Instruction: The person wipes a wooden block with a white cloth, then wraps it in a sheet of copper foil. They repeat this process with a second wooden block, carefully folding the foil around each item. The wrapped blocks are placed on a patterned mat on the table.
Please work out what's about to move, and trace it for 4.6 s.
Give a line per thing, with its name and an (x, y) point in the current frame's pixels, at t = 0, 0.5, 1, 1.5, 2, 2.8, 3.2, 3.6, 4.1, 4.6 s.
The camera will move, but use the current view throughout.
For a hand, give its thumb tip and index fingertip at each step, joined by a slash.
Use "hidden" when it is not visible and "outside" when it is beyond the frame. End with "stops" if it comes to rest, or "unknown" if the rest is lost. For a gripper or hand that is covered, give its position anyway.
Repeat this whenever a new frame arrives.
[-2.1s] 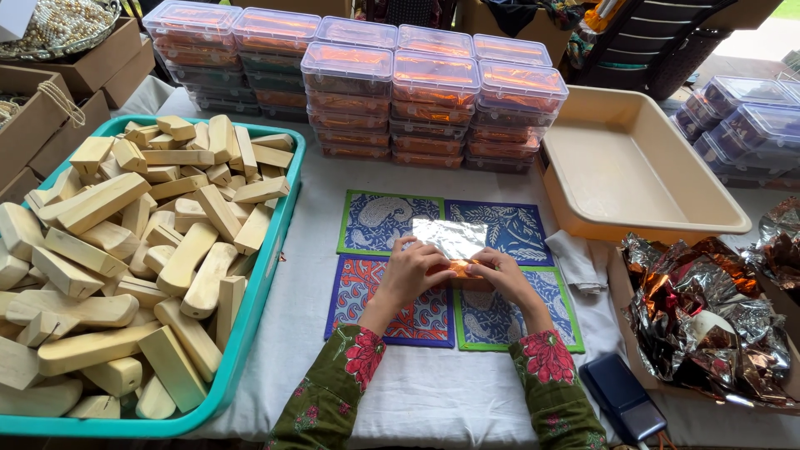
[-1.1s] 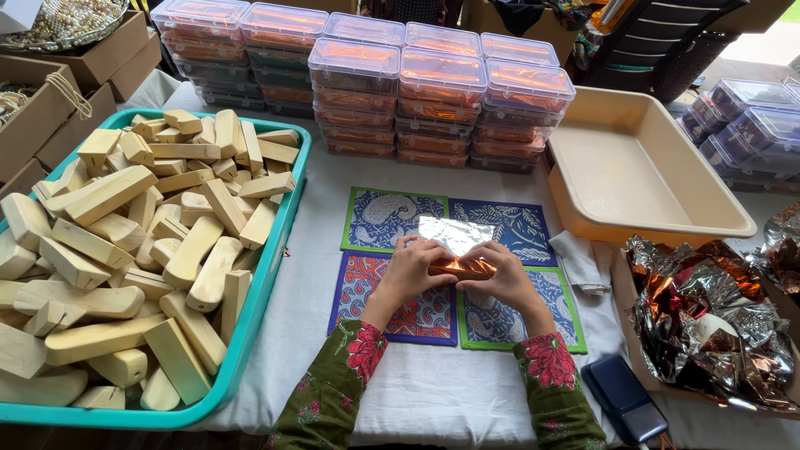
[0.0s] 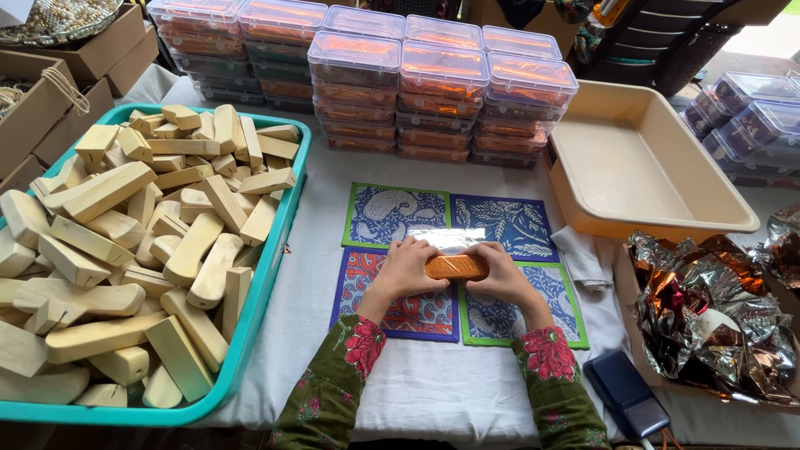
left hand: (449, 288)/(439, 257) (427, 240)/(411, 213) (441, 254)/(425, 221) (440, 257)/(430, 226) (441, 258)/(433, 230) (460, 282)/(452, 256) (456, 274)/(451, 261) (456, 264)/(450, 258) (453, 283)/(448, 257) (449, 275)/(450, 255)
right hand: (469, 287)/(463, 256) (469, 288)/(463, 258) (470, 289)/(466, 258) (468, 271)/(484, 226) (474, 262)/(491, 219) (482, 264)/(485, 217) (476, 267)/(479, 227) (472, 273)/(469, 255) (473, 267)/(469, 257) (485, 258)/(482, 250)

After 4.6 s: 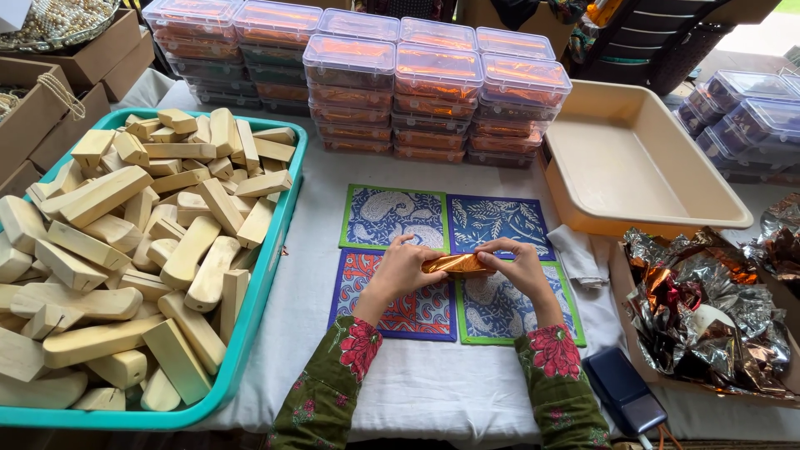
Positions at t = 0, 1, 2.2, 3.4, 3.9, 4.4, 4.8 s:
copper foil-wrapped block: (455, 264) (453, 262) (376, 203) (371, 201) stops
white cloth: (576, 255) (576, 255) (576, 255) (576, 255) (576, 255) (571, 256) (470, 259)
left hand: (445, 275)/(446, 255) (444, 271)/(441, 254) (366, 200)/(357, 198) (357, 197)/(351, 197) (360, 179)/(363, 178) (457, 264)/(460, 260) (458, 260)/(430, 224)
right hand: (481, 257)/(478, 250) (472, 268)/(472, 252) (480, 251)/(480, 247) (481, 251)/(481, 248) (516, 241)/(520, 234) (557, 251)/(560, 235) (494, 242)/(493, 225)

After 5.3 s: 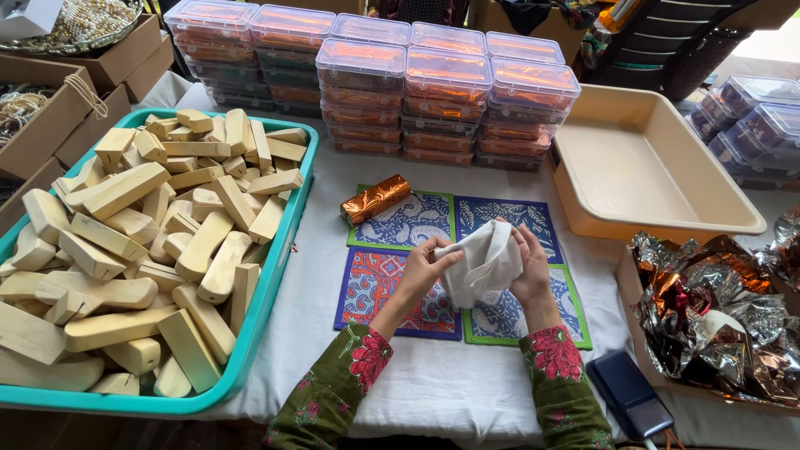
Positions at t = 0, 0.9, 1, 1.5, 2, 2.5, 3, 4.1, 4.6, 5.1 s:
white cloth: (482, 262) (467, 252) (469, 249) (456, 274) (457, 275) (456, 277) (454, 276) (498, 252) (517, 236) (487, 260)
pale wooden block: (224, 265) (224, 265) (224, 265) (224, 265) (224, 265) (224, 265) (211, 285) (459, 272) (466, 292) (466, 292)
yellowish wooden block: (204, 245) (204, 245) (204, 245) (204, 245) (204, 245) hidden hidden (445, 243) stops
left hand: (461, 258)/(457, 255) (451, 248)/(464, 245) (456, 247)/(455, 230) (448, 256)/(442, 236) (426, 214)/(420, 206) (228, 249)/(205, 224) (245, 258)/(199, 201) (466, 258)/(450, 231) (462, 247)/(453, 230) (477, 259)/(468, 240)
right hand: (521, 227)/(498, 219) (470, 244)/(478, 219) (483, 241)/(487, 216) (452, 262)/(463, 228) (444, 276)/(456, 243) (442, 277)/(453, 245) (440, 275)/(452, 245) (512, 237)/(519, 231) (527, 228)/(534, 226) (513, 236)/(519, 222)

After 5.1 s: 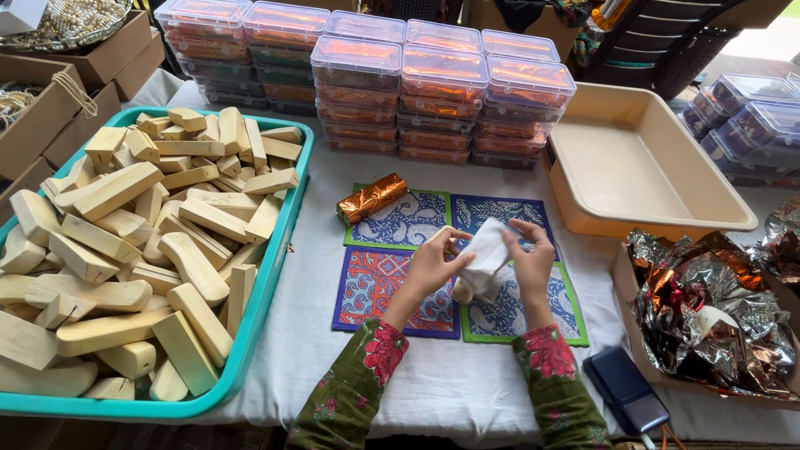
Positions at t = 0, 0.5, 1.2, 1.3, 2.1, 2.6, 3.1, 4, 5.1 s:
white cloth: (485, 256) (471, 260) (486, 262) (482, 267) (497, 240) (487, 246) (473, 258) (492, 247) (496, 258)
pale wooden block: (462, 290) (462, 290) (462, 290) (462, 290) (496, 253) (475, 230) (472, 231) (487, 248) (483, 238)
left hand: (475, 256)/(466, 237) (474, 256)/(461, 250) (449, 236)/(438, 233) (450, 231)/(437, 237) (502, 289)/(482, 230) (490, 270)/(489, 237) (476, 253)/(458, 213) (489, 264)/(475, 243) (473, 256)/(463, 218)
right hand: (511, 232)/(517, 219) (483, 240)/(488, 227) (506, 247)/(513, 222) (497, 246)/(505, 228) (513, 229)/(499, 220) (496, 230)/(481, 221) (484, 232)/(473, 220) (521, 228)/(501, 220) (525, 223)/(507, 224)

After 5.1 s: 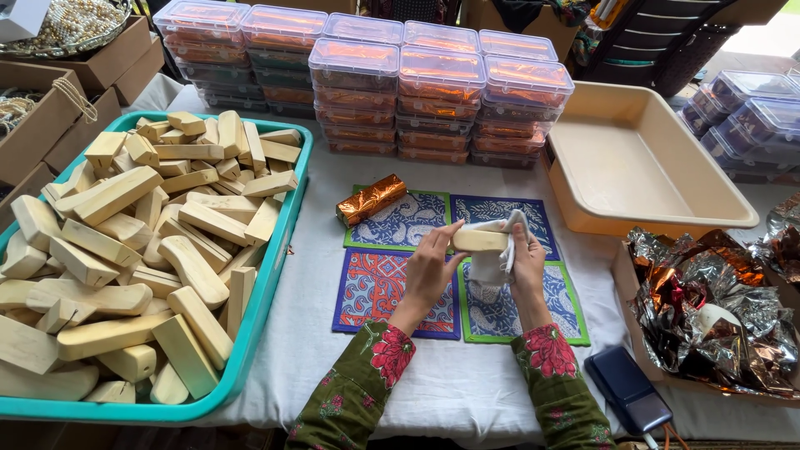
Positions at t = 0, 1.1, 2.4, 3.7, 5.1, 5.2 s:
white cloth: (494, 259) (495, 255) (510, 240) (509, 238) (513, 243) (514, 243)
pale wooden block: (479, 240) (489, 246) (514, 266) (511, 257) (504, 277) (507, 277)
left hand: (471, 258)/(460, 220) (478, 260)/(475, 239) (501, 281)/(502, 266) (504, 291)/(498, 271) (504, 311)/(507, 277) (501, 311)/(505, 279)
right hand: (522, 224)/(505, 225) (523, 227)/(507, 227) (538, 230)/(523, 227) (548, 228)/(523, 222) (535, 233)/(524, 231) (538, 234)/(523, 232)

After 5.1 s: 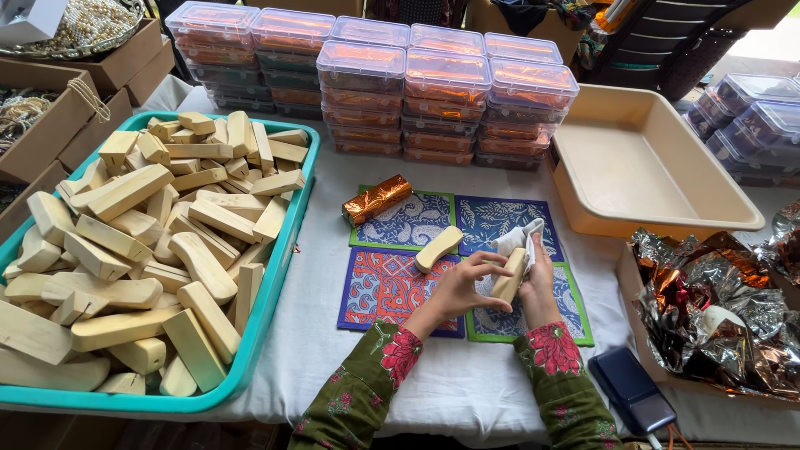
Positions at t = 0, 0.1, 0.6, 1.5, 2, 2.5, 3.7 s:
white cloth: (518, 244) (519, 244) (482, 261) (492, 239) (488, 253) (492, 250) (489, 259)
pale wooden block: (509, 276) (511, 276) (484, 237) (498, 261) (479, 243) (470, 236) (459, 248)
yellowish wooden block: (438, 247) (438, 247) (438, 247) (438, 247) (438, 247) (430, 231) (472, 233)
left hand: (508, 310)/(511, 276) (506, 310)/(510, 278) (482, 275)/(477, 227) (502, 286)/(499, 264) (491, 273)/(480, 229) (435, 242)/(425, 225) (484, 261)/(453, 209)
right hand: (539, 233)/(528, 231) (542, 234)/(527, 233) (500, 237)/(485, 230) (507, 234)/(490, 233) (490, 238)/(483, 225) (494, 238)/(491, 230) (496, 235)/(486, 233)

